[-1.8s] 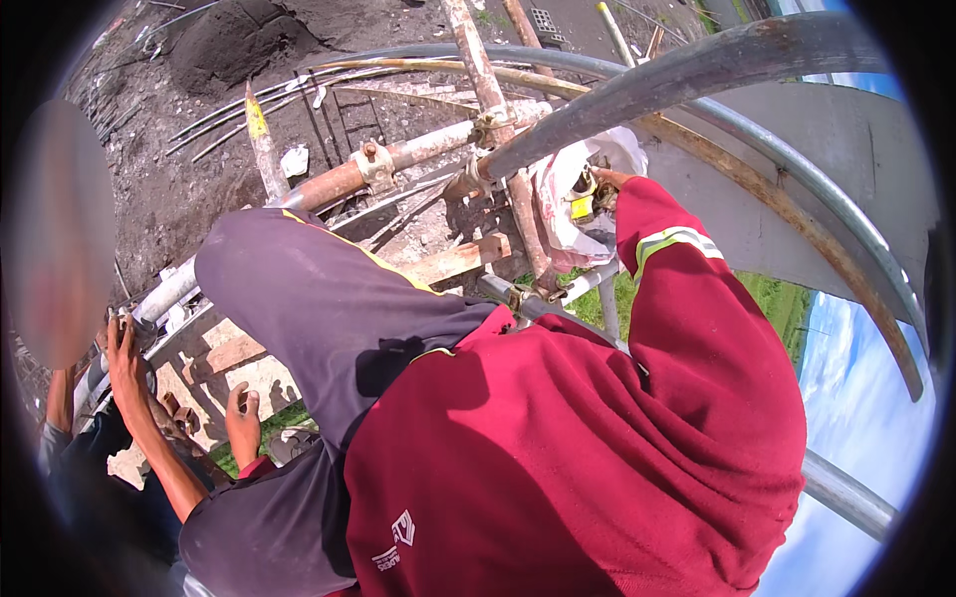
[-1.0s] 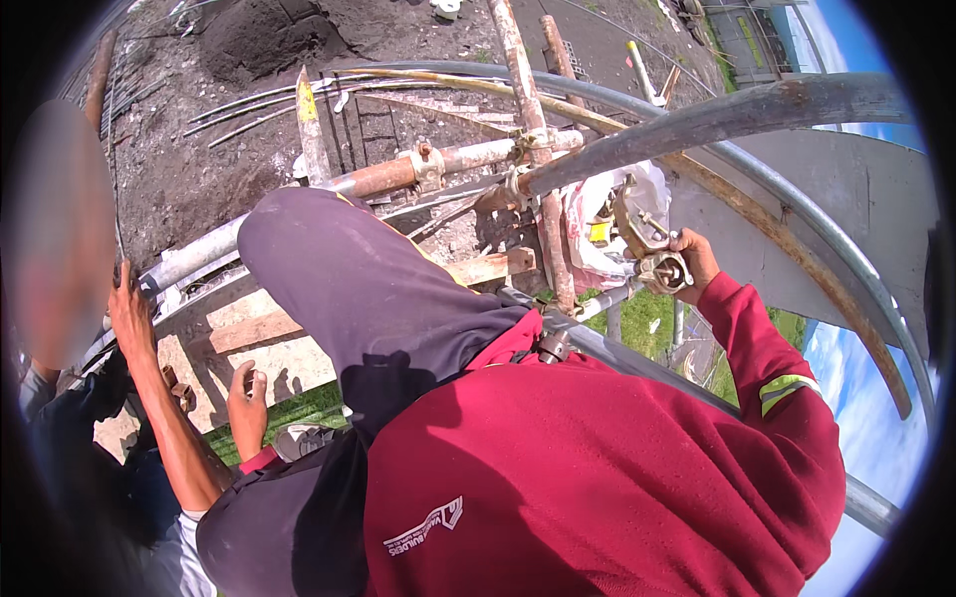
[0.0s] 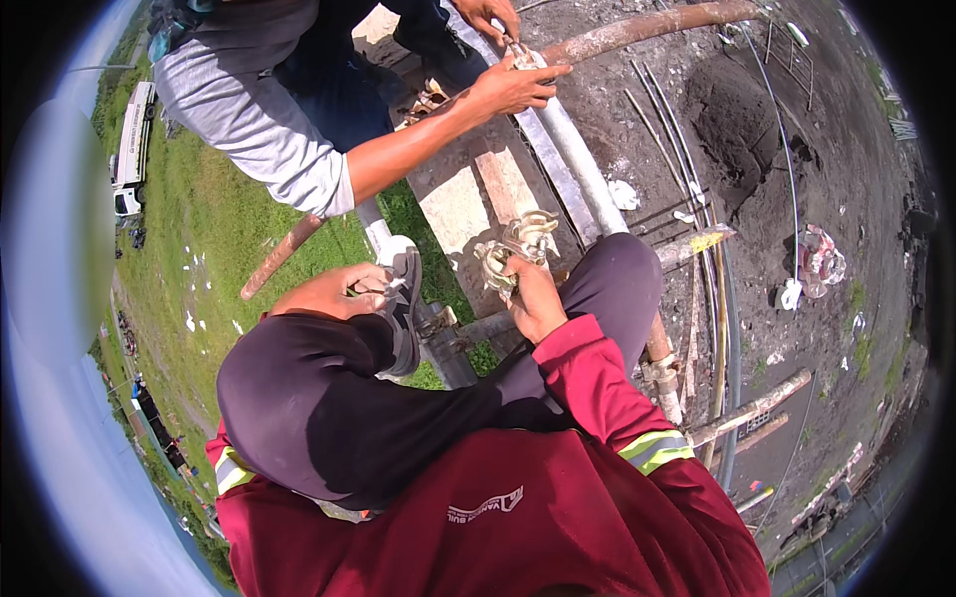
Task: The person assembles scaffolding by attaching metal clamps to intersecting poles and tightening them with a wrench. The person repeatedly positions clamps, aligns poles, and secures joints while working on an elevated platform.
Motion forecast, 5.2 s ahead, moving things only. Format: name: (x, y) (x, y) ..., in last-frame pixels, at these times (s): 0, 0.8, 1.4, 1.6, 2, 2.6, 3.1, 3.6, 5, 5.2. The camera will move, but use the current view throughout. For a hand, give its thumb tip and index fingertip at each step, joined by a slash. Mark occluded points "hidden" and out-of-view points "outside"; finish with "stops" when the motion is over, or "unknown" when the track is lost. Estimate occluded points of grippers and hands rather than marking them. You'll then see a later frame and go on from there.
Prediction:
brass-colored scaffold clamp: (515, 251) (426, 251) (347, 257) (339, 248) (345, 238) (370, 221) (345, 224) (354, 228) (365, 213) (368, 217)
rusty orange scaffold pole: (500, 82) (500, 82) (500, 82) (500, 82) (500, 82) (500, 82) (500, 82) (500, 82) (500, 82) (446, 157)
left hand: (385, 303)/(390, 286) (425, 286)/(433, 267) (350, 270)/(353, 264) (347, 263)/(351, 259) (351, 264)/(335, 255) (364, 230)/(360, 217) (345, 230)/(332, 212) (316, 230)/(319, 221) (353, 214)/(344, 198) (355, 221)/(342, 189)
right hand: (506, 269)/(503, 258) (442, 294)/(443, 250) (364, 274)/(344, 244) (360, 273)/(339, 240) (378, 258)/(349, 227) (403, 213)/(376, 214) (413, 212)/(399, 186) (403, 213)/(394, 199) (383, 229)/(390, 217) (385, 235)/(380, 221)

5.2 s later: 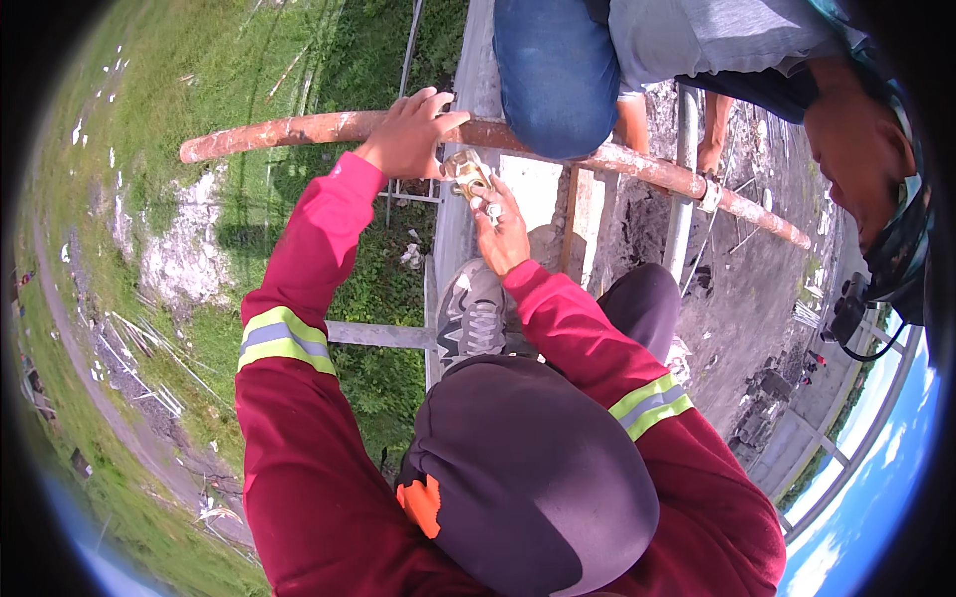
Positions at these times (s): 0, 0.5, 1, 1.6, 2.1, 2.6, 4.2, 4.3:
brass-colored scaffold clamp: (468, 173) (462, 175) (464, 153) (470, 140) (474, 130) (468, 121) (479, 131) (480, 128)
rusty orange scaffold pole: (500, 134) (525, 134) (531, 125) (524, 120) (513, 126) (510, 128) stops
left hand: (440, 161)/(461, 116) (392, 139)/(410, 109) (391, 124)/(417, 97) (396, 120)/(422, 92) (400, 137)/(418, 110) (418, 137)/(440, 90) (482, 170)/(475, 153) (483, 171)/(476, 154)
right hand: (478, 210)/(480, 188) (464, 196)/(477, 172) (469, 176)/(476, 169) (473, 146)/(478, 136) (475, 151)/(485, 145) (482, 153)/(479, 160) (473, 122)/(484, 100) (475, 122)/(487, 98)

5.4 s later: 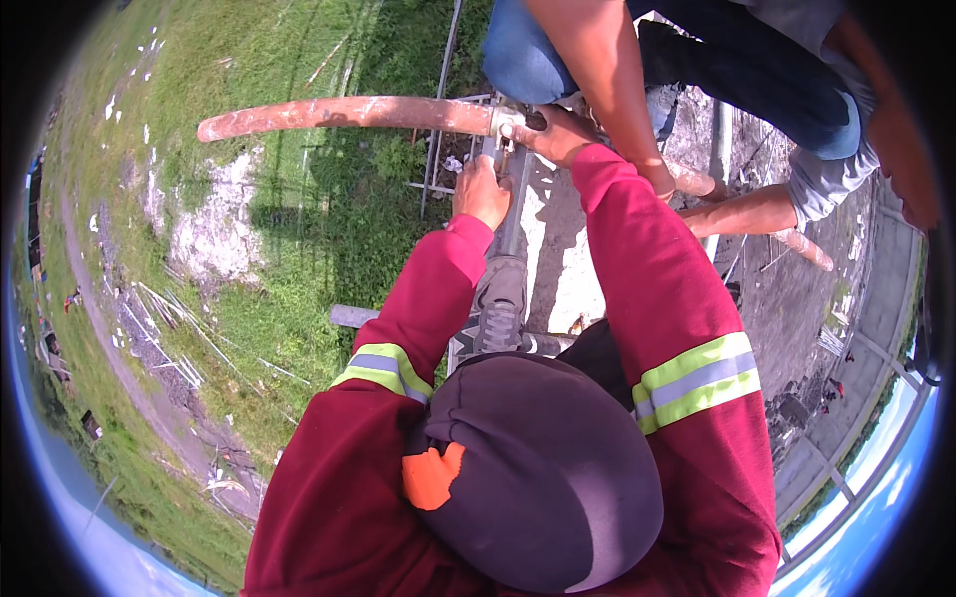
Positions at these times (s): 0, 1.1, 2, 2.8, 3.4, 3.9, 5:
left hand: (513, 180)/(489, 167) (507, 168)/(490, 153) (501, 160)/(485, 149) (504, 165)/(494, 155) (508, 155)/(495, 146) (509, 164)/(505, 156) (500, 159)/(487, 160)
right hand: (508, 131)/(530, 103) (507, 136)/(508, 100) (496, 130)/(505, 99) (496, 127)/(509, 103) (533, 161)/(543, 155) (537, 154)/(536, 144) (510, 130)/(506, 141)

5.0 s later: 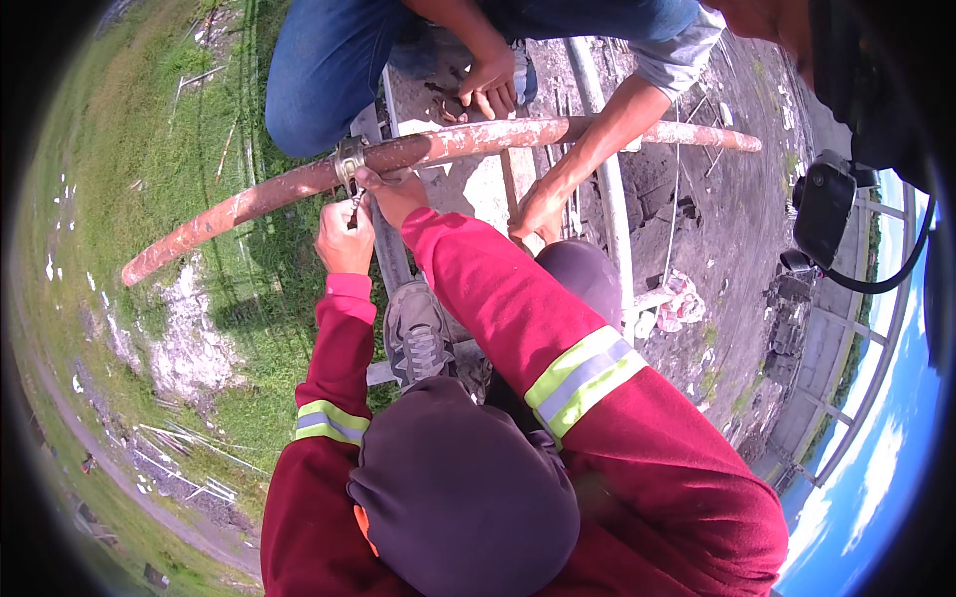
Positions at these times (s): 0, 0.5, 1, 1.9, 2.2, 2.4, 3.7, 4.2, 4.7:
brass-colored scaffold clamp: (351, 169) (357, 167) (370, 159) (390, 146) (394, 142) (397, 141) (399, 136) (404, 137) (371, 151)
rusty orange scaffold pole: (394, 154) (394, 154) (391, 154) (383, 157) (383, 157) (383, 157) (383, 157) (383, 157) (367, 165)
left hand: (363, 198)/(351, 205) (351, 191)/(345, 207) (312, 177)/(318, 175) (349, 159)/(356, 158) (353, 169)/(359, 164) (373, 170)/(376, 162) (378, 162)/(386, 152) (382, 164)/(390, 151) (381, 163)/(391, 158)
right hand: (358, 169)/(364, 179) (373, 186)/(364, 191) (388, 196)/(384, 193) (414, 170)/(416, 157) (431, 183)/(422, 159) (420, 187)/(413, 161) (425, 165)/(423, 154) (420, 177)/(426, 152) (325, 156)/(335, 136)

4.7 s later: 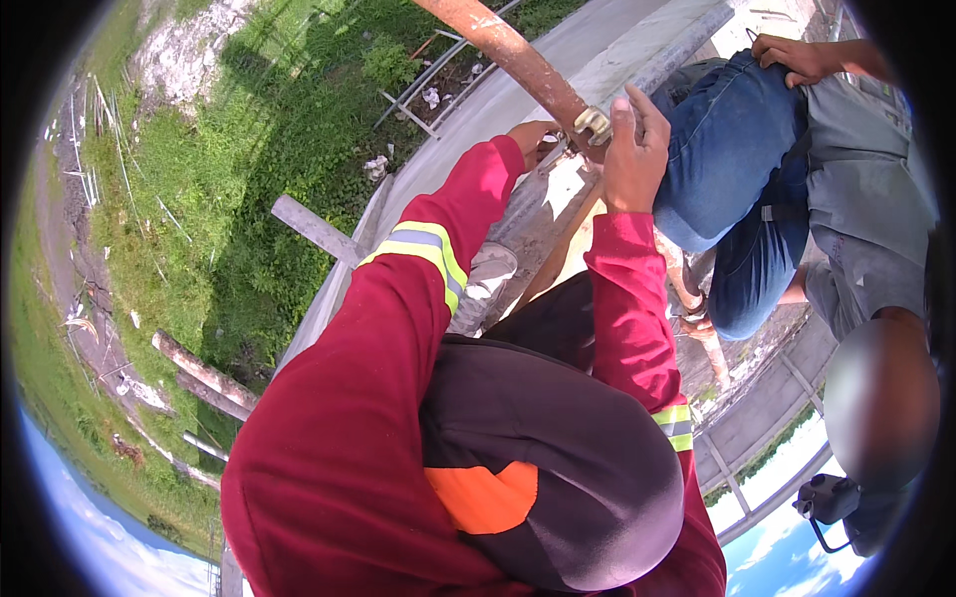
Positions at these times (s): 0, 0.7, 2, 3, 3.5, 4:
rusty orange scaffold pole: (605, 154) (605, 150) (628, 182) stops
right hand: (607, 115)/(616, 107) (597, 130)/(611, 102) (584, 163)/(607, 150) (566, 162)/(612, 163) (562, 177)/(587, 162) (576, 183)/(573, 175)

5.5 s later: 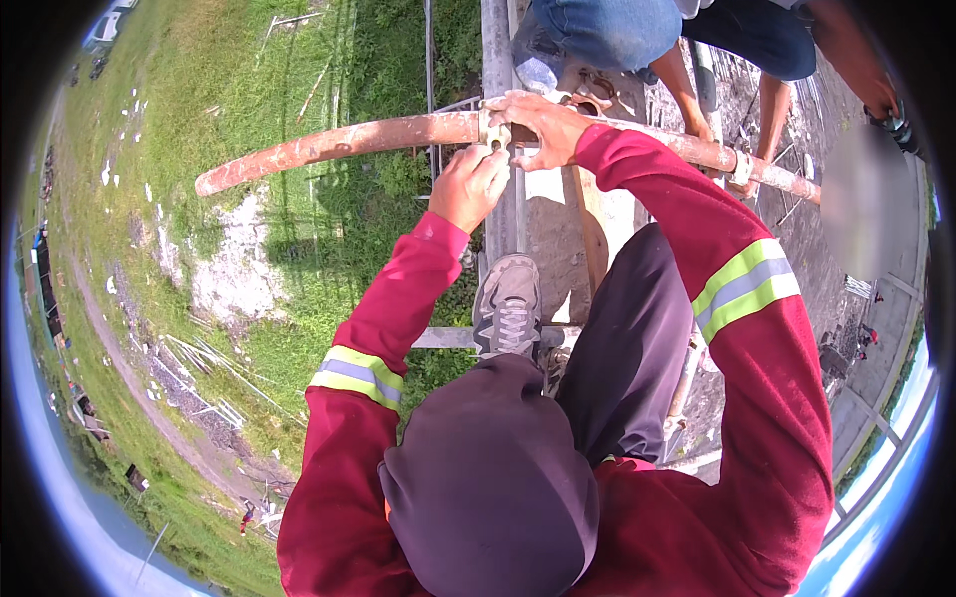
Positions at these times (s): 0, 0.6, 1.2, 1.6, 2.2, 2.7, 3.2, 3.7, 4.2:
left hand: (502, 173)/(507, 155) (499, 161)/(486, 156) (492, 164)/(488, 152) (496, 158)/(472, 155) (496, 164)/(491, 151) (487, 147)/(476, 145) (495, 147)/(486, 131) stops
right hand: (514, 151)/(496, 121) (484, 125)/(472, 105) (481, 123)/(471, 105) (481, 123)/(471, 106) (485, 123)/(472, 107) (487, 119)/(472, 106) (489, 115)/(475, 106) (509, 122)/(503, 93) (558, 152)/(560, 105)

